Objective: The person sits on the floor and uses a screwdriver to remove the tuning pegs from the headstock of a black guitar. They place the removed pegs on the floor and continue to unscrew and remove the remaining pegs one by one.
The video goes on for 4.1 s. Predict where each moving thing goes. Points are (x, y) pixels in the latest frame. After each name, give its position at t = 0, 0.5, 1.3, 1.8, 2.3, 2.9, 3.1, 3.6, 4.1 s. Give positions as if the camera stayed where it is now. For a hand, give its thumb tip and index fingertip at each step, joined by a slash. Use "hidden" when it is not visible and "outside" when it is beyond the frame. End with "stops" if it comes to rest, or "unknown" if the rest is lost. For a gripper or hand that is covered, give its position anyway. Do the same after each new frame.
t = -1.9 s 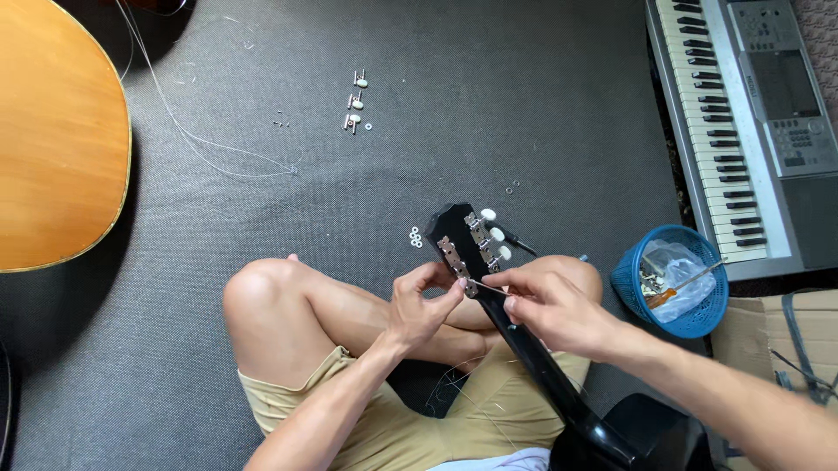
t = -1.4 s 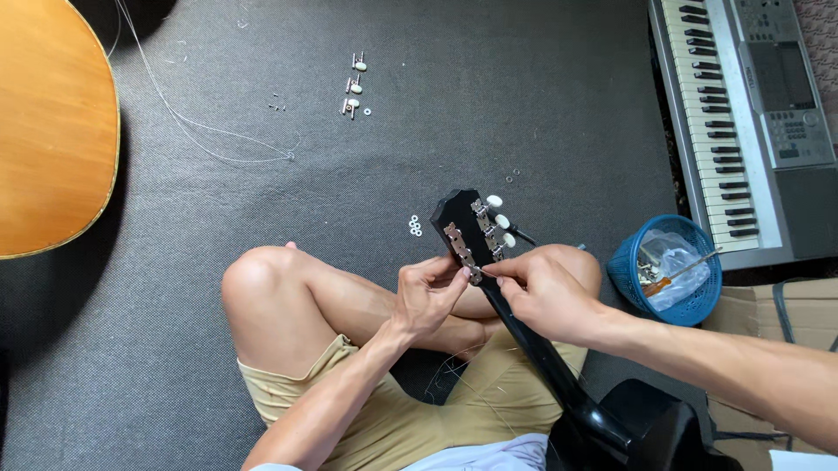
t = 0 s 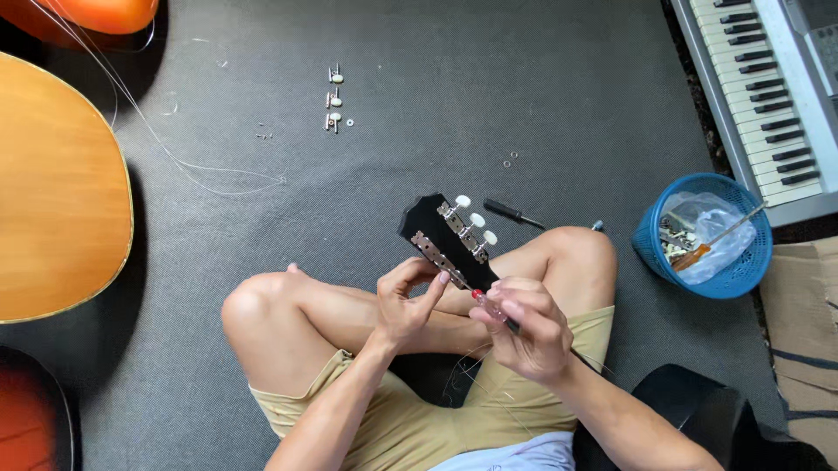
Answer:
right hand: (477, 310)/(502, 299) (481, 313)/(484, 315) (493, 318)/(495, 310) (502, 321)/(500, 314) (499, 314)/(508, 309) (510, 315)/(511, 301) (507, 307)/(505, 301) (507, 311)/(515, 305) (497, 318)/(505, 311)

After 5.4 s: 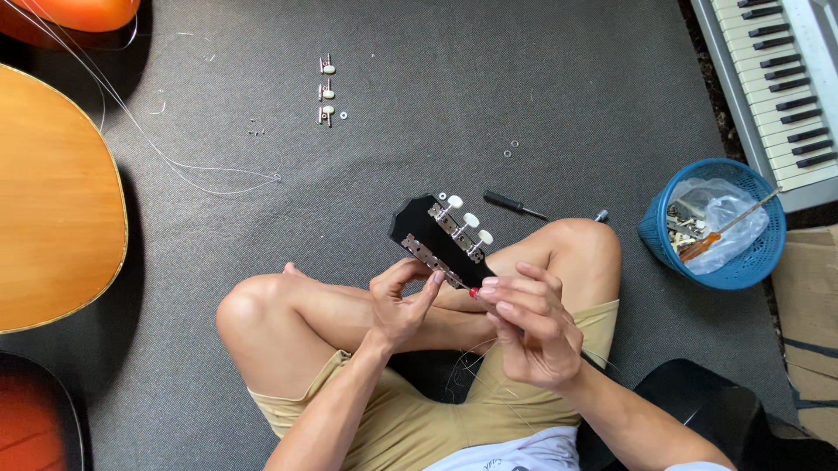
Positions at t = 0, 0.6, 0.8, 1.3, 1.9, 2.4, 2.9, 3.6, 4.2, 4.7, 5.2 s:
black guitar: (477, 273) (481, 276) (476, 271) (474, 272) (463, 260) stops
small screwdriver with red and clear handle: (477, 294) (480, 295) (480, 292) (483, 302) (493, 303) stops
left hand: (440, 271)/(435, 280) (448, 275)/(448, 267) (446, 270)/(451, 264) (460, 274)/(454, 270) stops

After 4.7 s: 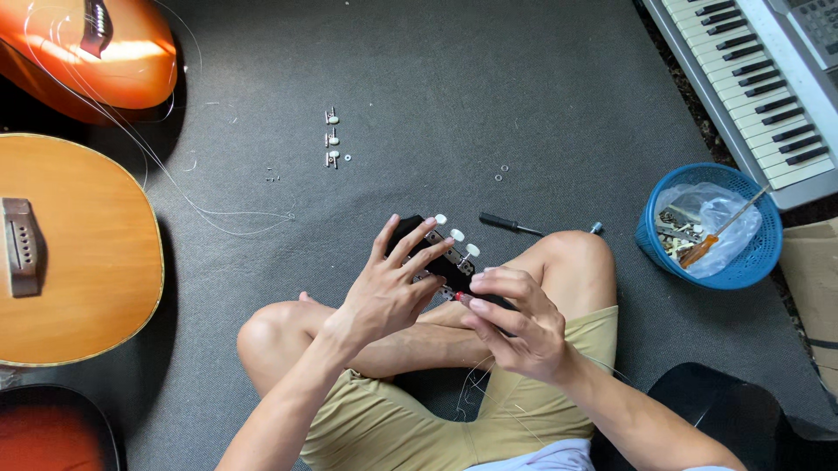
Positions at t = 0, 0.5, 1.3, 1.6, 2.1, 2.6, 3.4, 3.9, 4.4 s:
black guitar: (458, 279) (456, 278) (463, 281) (461, 279) (484, 303) (518, 324) stops
small screwdriver with red and clear handle: (462, 298) (464, 298) (465, 301) (464, 298) (492, 295) (503, 272) (528, 221) (531, 217) (552, 217)
left hand: (442, 283)/(441, 281) (444, 283)/(437, 282) (441, 284)/(435, 283) (441, 285)/(435, 284) (441, 280)/(451, 256) (428, 265)/(424, 260) (318, 168)/(318, 169) (313, 173)/(315, 168) (325, 190)/(326, 180)
right hand: (466, 316)/(469, 303) (467, 312)/(476, 299) (471, 314)/(476, 306) (468, 316)/(473, 302) (514, 309)/(516, 299) (519, 277)/(532, 264) (542, 213)/(550, 205) (544, 211)/(549, 199) (588, 193)/(580, 200)

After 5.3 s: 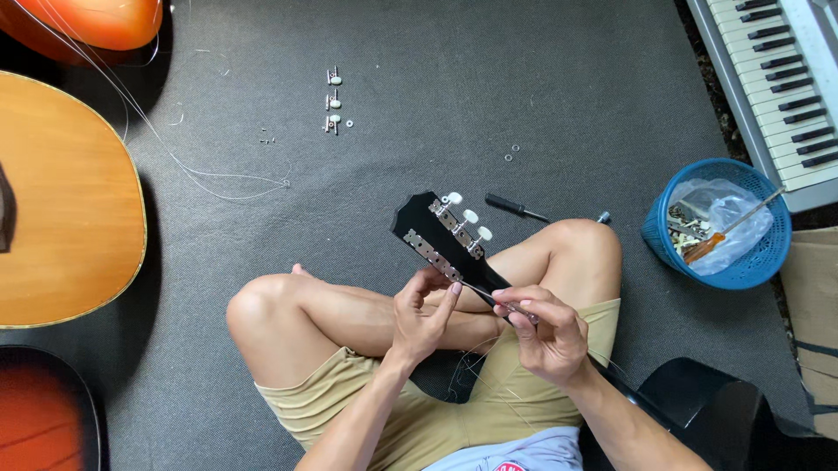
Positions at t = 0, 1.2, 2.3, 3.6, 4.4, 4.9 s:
small screwdriver with red and clear handle: (499, 305) (471, 291) (453, 288) (476, 306) (481, 304) (488, 302)
left hand: (456, 286)/(450, 282) (458, 288)/(447, 278) (451, 288)/(444, 274) (454, 286)/(448, 291) (453, 286)/(448, 289) (442, 285)/(439, 294)
right hand: (515, 317)/(524, 307) (502, 313)/(485, 301) (488, 320)/(468, 315) (495, 325)/(488, 322) (501, 330)/(505, 320) (506, 318)/(512, 317)

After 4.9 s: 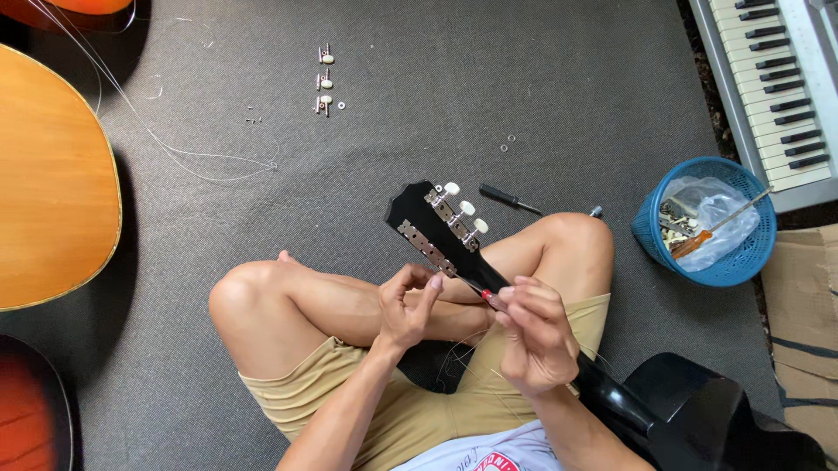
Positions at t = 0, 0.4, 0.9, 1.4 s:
left hand: (438, 277)/(434, 287) (452, 277)/(454, 269) stops

